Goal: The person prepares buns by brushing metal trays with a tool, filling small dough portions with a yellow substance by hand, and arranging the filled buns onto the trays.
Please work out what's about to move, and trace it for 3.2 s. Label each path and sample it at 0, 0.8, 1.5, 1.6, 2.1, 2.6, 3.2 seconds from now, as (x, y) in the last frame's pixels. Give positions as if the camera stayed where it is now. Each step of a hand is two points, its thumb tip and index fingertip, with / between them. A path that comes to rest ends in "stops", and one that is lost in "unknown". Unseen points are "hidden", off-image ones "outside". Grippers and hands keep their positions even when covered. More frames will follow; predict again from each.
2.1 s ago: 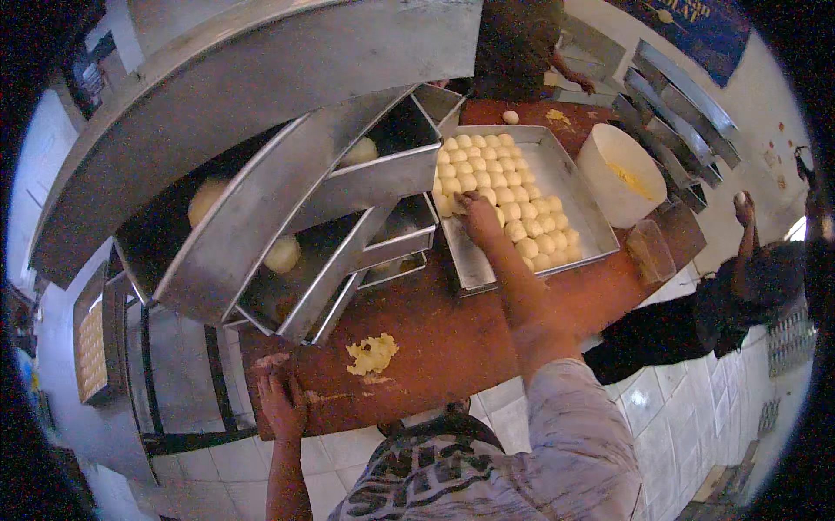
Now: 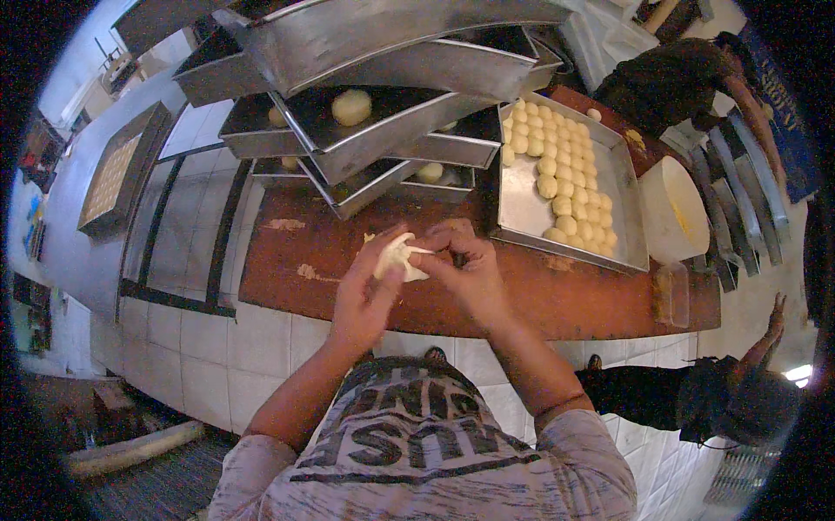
pale round dough ball: (399, 258) (412, 283) (394, 266) (376, 270) (389, 244) hidden outside
left hand: (397, 263)/(398, 232) (406, 255)/(408, 254) (407, 282)/(417, 236) (416, 282)/(401, 239) (391, 274)/(381, 230) (303, 262)/(298, 241) (301, 264)/(293, 237)
right hand: (415, 276)/(411, 239) (417, 272)/(413, 254) (418, 260)/(410, 255) (405, 268)/(398, 259) (419, 282)/(359, 222) unknown

